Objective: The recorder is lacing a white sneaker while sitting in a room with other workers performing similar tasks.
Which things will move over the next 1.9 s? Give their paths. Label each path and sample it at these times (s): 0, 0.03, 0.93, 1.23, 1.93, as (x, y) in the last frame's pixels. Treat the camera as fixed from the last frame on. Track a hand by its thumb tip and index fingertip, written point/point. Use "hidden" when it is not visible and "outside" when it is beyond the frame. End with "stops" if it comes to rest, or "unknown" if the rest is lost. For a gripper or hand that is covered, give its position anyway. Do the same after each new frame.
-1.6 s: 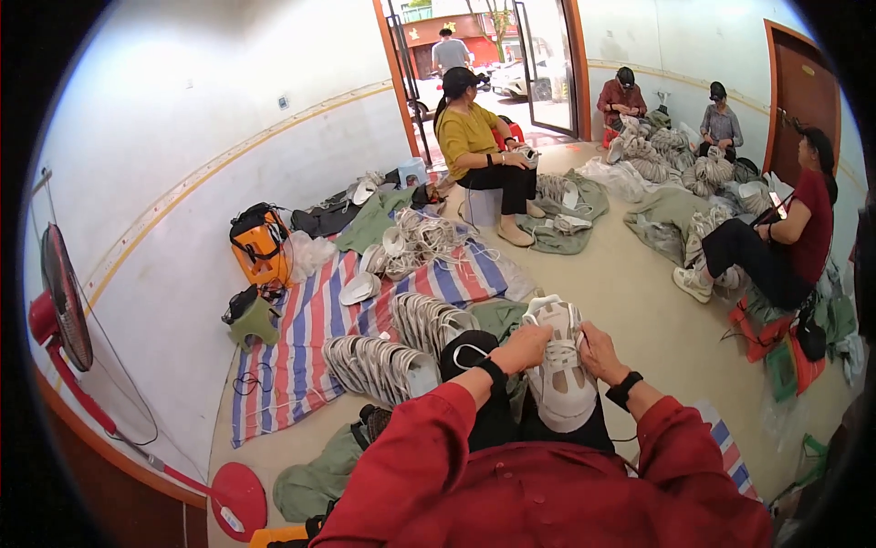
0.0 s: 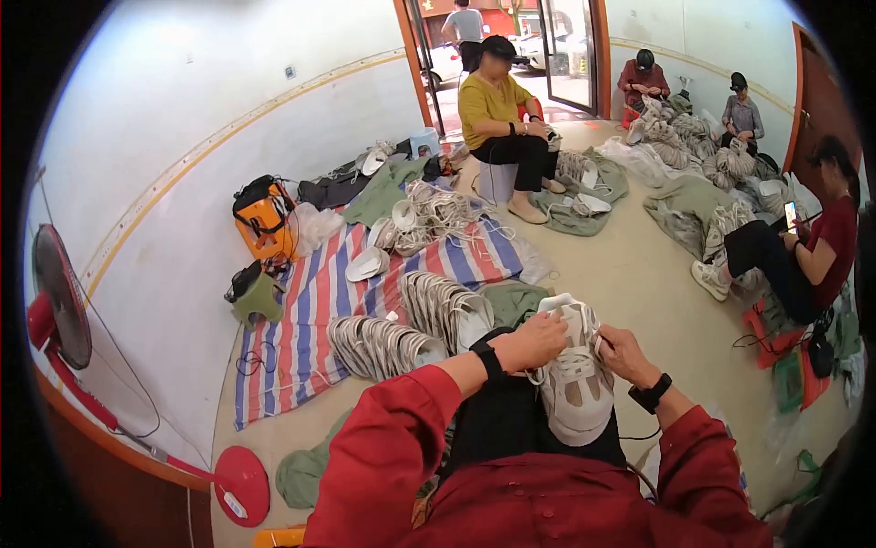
right hand: (602, 340)/(601, 341) (602, 339)/(601, 341) (603, 340)/(601, 339) (583, 331)/(578, 326) (592, 345)/(593, 343)

